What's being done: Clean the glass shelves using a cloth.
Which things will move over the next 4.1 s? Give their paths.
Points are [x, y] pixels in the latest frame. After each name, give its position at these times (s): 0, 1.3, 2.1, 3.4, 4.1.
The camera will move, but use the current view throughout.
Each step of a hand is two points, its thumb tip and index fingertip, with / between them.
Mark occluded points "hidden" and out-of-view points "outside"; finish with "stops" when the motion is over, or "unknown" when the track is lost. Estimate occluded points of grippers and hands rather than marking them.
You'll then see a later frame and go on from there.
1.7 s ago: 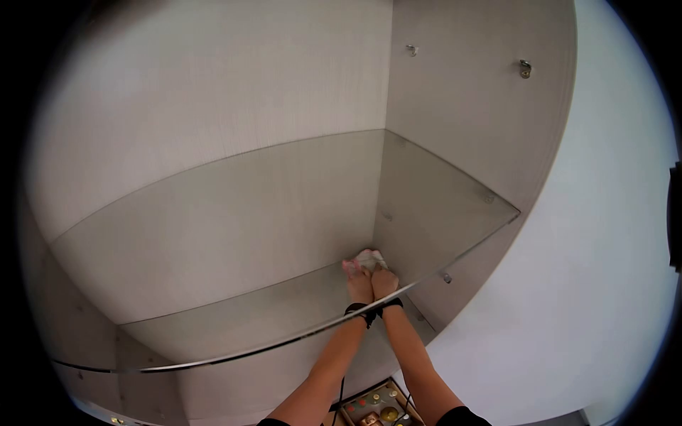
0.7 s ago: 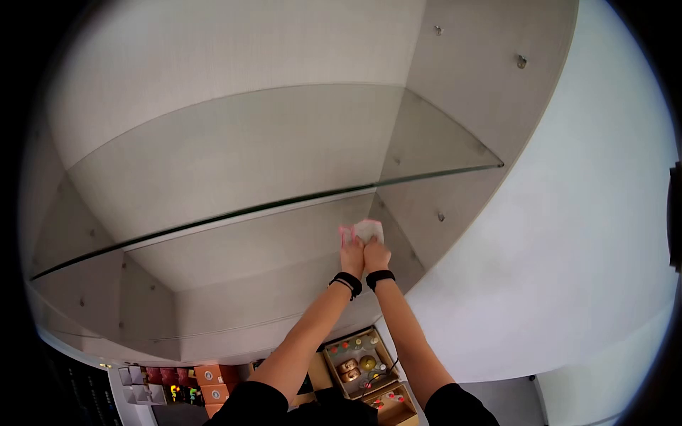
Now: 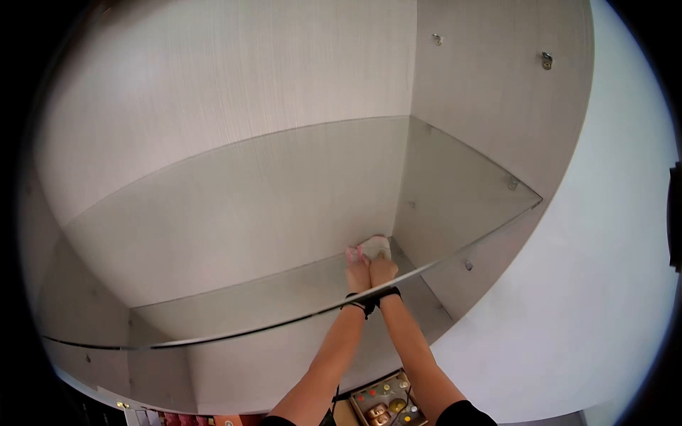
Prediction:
white cloth with pink trim: [370, 249] [373, 253] [355, 255] [345, 277] [341, 278]
left hand: [364, 266]/[361, 252] [370, 269]/[366, 254] [351, 273]/[349, 258] [338, 296]/[335, 279] [337, 298]/[334, 284]
right hand: [368, 258]/[383, 254] [370, 259]/[386, 253] [353, 266]/[369, 260] [349, 291]/[358, 279] [347, 292]/[356, 279]

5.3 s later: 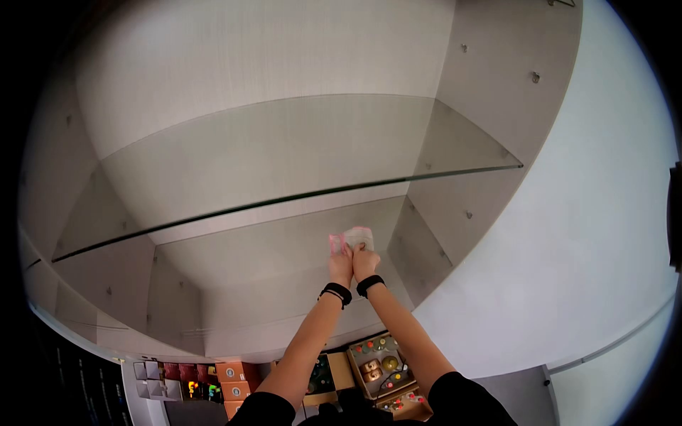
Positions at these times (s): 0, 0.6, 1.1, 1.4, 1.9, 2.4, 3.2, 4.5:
white cloth with pink trim: [353, 239] [349, 244] [338, 257] [315, 267] [301, 271] [291, 263] [284, 261] [284, 270]
left hand: [346, 255]/[345, 240] [342, 261]/[341, 245] [330, 275]/[328, 261] [311, 288]/[306, 271] [296, 293]/[291, 275] [290, 283]/[283, 268] [281, 281]/[276, 264] [282, 291]/[277, 273]
right hand: [362, 261]/[356, 240] [356, 265]/[357, 245] [347, 278]/[342, 259] [327, 290]/[312, 271] [309, 289]/[307, 270] [294, 274]/[302, 265] [293, 275]/[286, 263] [292, 285]/[295, 280]

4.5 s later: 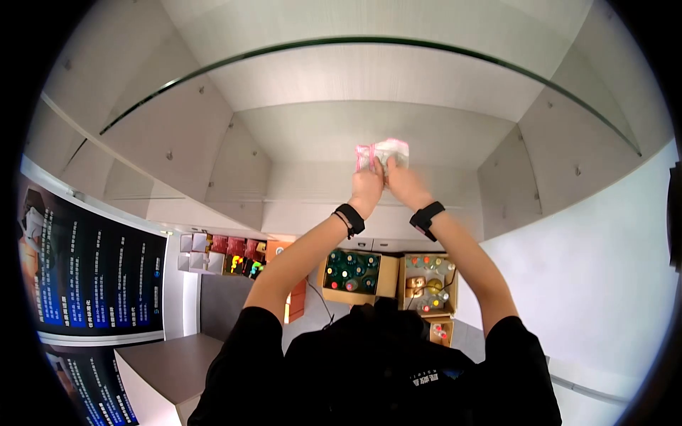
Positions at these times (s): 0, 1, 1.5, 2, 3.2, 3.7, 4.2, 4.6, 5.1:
white cloth with pink trim: [384, 153] [370, 120] [358, 156] [348, 154] [356, 188] [350, 174] [343, 160] [338, 151] [324, 142]
left hand: [374, 175]/[374, 154] [365, 138]/[361, 121] [351, 175]/[347, 155] [342, 175]/[341, 157] [339, 178]/[336, 168] unknown
right hand: [389, 171]/[393, 166] [368, 132]/[370, 129] [362, 172]/[358, 162] [358, 176]/[354, 163] [343, 182]/[335, 173] unknown

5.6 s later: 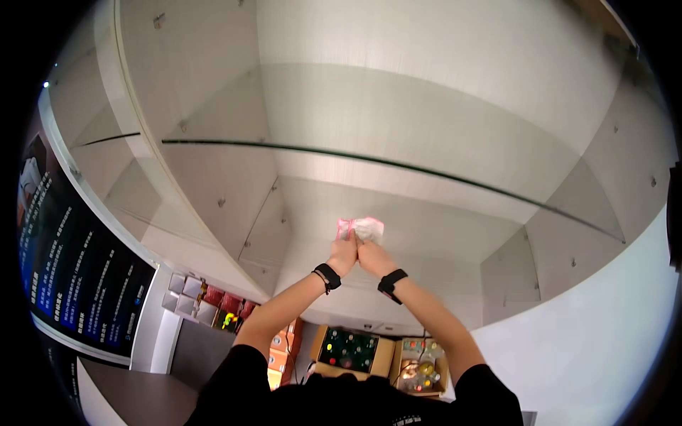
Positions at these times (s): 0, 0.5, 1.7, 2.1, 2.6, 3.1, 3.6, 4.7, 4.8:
white cloth with pink trim: [361, 229] [351, 218] [309, 236] [309, 190] [292, 219] [290, 178] [272, 208] [312, 399] [280, 425]
left hand: [355, 246]/[349, 228] [345, 233]/[339, 220] [301, 257]/[298, 234] [300, 202]/[298, 188] [285, 239]/[281, 218] [286, 191]/[282, 176] [269, 227]/[262, 218] [313, 408]/[308, 406] outside
right hand: [360, 250]/[357, 231] [349, 237]/[347, 219] [308, 259]/[304, 234] [301, 199]/[303, 189] [291, 235]/[290, 217] [286, 184]/[286, 179] [265, 217]/[267, 214] [321, 406]/[323, 403] outside

